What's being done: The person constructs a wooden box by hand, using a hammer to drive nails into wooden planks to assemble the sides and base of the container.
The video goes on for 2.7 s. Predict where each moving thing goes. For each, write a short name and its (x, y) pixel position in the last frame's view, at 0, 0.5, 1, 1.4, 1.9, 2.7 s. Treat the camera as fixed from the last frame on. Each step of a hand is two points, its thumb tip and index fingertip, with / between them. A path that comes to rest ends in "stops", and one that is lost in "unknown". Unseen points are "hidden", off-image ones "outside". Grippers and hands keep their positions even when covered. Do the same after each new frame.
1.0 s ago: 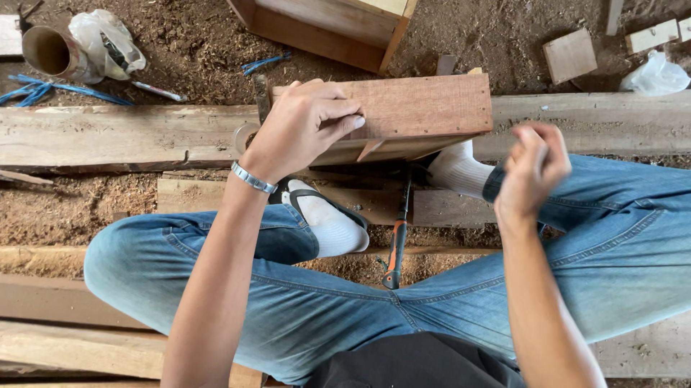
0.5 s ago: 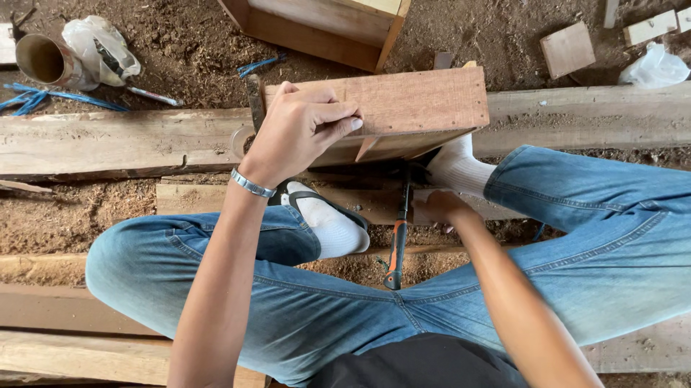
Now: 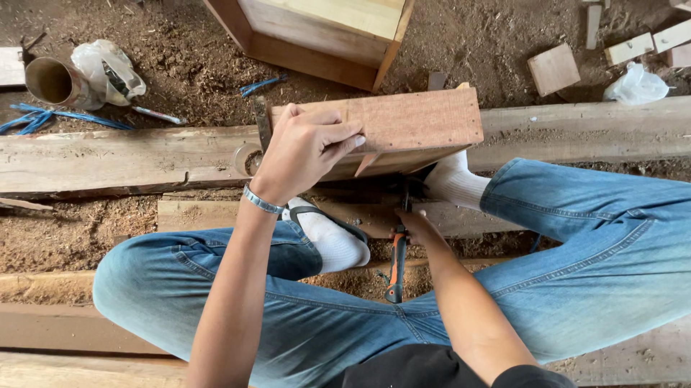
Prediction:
claw hammer with orange and black handle: (401, 237) (411, 229) (474, 286) (509, 269) (485, 231) (426, 215)
right hand: (395, 208)/(400, 218) (399, 201)/(397, 210) (462, 288)/(472, 294) (514, 254)/(495, 250) (496, 203)/(469, 199) (446, 161)/(443, 167)

